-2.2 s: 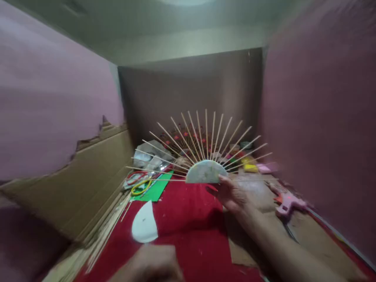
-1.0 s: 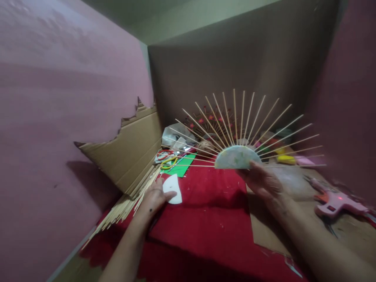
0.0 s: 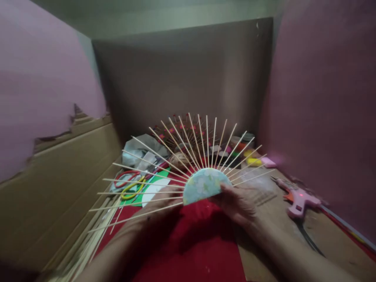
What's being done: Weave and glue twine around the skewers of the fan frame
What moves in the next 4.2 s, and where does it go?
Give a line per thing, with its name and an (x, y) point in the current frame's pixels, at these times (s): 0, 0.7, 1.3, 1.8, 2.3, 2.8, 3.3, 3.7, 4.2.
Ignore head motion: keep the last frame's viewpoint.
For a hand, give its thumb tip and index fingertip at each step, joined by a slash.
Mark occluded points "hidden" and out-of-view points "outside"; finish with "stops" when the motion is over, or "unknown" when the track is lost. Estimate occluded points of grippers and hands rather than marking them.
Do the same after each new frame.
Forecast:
skewer fan frame with semicircular base: (206, 184) (189, 179) (154, 160) (148, 159) stops
light beige twine ball: hidden hidden hidden hidden (201, 157) (210, 164) (206, 165) (215, 160) (222, 158)
left hand: (184, 200)/(184, 195) (181, 184)/(183, 183) (151, 167)/(154, 164) (145, 167)/(149, 163) stops
right hand: (220, 184)/(214, 178) (206, 208)/(201, 196) (202, 200)/(197, 201) (186, 159)/(187, 154) (202, 162)/(199, 151) (215, 162)/(208, 156) (210, 161)/(207, 161) (218, 155)/(214, 157) (228, 154)/(223, 151)

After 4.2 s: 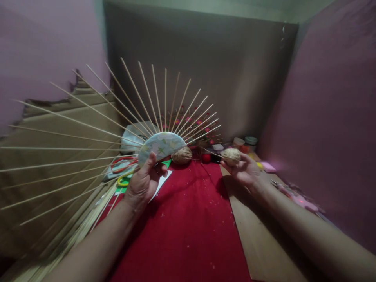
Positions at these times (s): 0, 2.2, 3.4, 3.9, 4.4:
skewer fan frame with semicircular base: (161, 146) (162, 145) (179, 155) (200, 172) (209, 177)
light beige twine ball: (231, 156) (230, 162) hidden hidden (190, 153)
left hand: (156, 153)/(159, 150) (155, 155)/(162, 152) (171, 163)/(177, 162) (194, 178)/(196, 177) (194, 179)/(195, 179)
right hand: (237, 153)/(233, 150) (225, 150)/(220, 156) (218, 183)/(220, 184) (225, 176)/(222, 181) (230, 175)/(227, 181)

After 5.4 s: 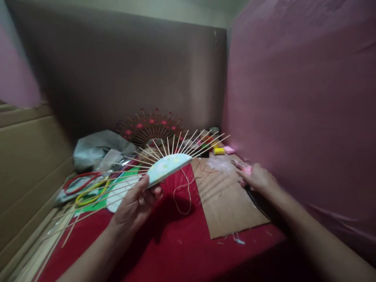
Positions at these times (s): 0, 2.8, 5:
skewer fan frame with semicircular base: (168, 167) (171, 152) (173, 156)
pink hot glue gun: (247, 171) (215, 158) hidden
left hand: (151, 176)/(156, 173) (154, 162)/(154, 158) (157, 165)/(159, 161)
right hand: (239, 172)/(249, 169) (210, 168)/(203, 150) unknown

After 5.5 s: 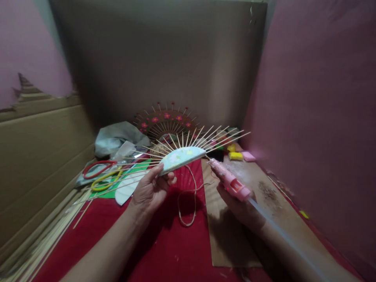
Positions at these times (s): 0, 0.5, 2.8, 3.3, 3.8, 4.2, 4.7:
skewer fan frame with semicircular base: (182, 157) (174, 151) (162, 147) (157, 146) (161, 147) (185, 159) (186, 167)
pink hot glue gun: (231, 182) (238, 181) (255, 194) stops
left hand: (163, 166)/(163, 161) (157, 162)/(157, 158) (147, 158)/(147, 154) (142, 156)/(143, 157) (146, 157)/(148, 156) (169, 170)/(171, 166) (173, 171)/(176, 169)
right hand: (220, 187)/(216, 166) (238, 185)/(242, 185) (200, 140)/(202, 137) unknown

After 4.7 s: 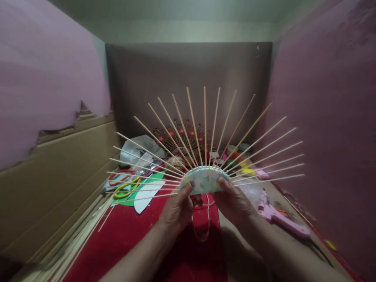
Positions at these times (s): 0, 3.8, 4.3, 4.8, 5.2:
skewer fan frame with semicircular base: (204, 180) (162, 189) (162, 190) (182, 152) (202, 156)
right hand: (219, 178)/(214, 170) (154, 166)/(164, 172) (151, 168)/(160, 173) (190, 136)/(181, 138) (212, 159)/(212, 155)

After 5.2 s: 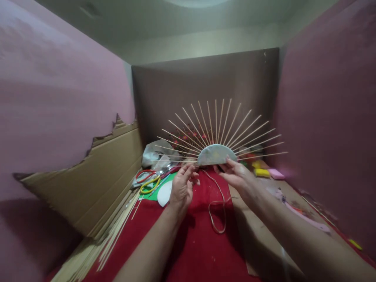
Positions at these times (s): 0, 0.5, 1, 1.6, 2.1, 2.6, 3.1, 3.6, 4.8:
skewer fan frame with semicircular base: (216, 155) (225, 166) (228, 168) (229, 171) (227, 174) stops
left hand: (194, 167)/(191, 165) (191, 168)/(188, 172) (197, 173)/(199, 167) (198, 175)/(199, 165) (199, 175)/(199, 171) (199, 174)/(200, 172) (204, 170)/(205, 159) (209, 167)/(210, 165) (216, 161)/(221, 155)
right hand: (225, 158)/(225, 155) (235, 172)/(239, 169) (238, 173)/(241, 171) (237, 171)/(241, 173) (237, 173)/(240, 173) (234, 174)/(238, 174) (235, 174)/(236, 173) (237, 174)/(237, 172) (238, 172)/(236, 171)

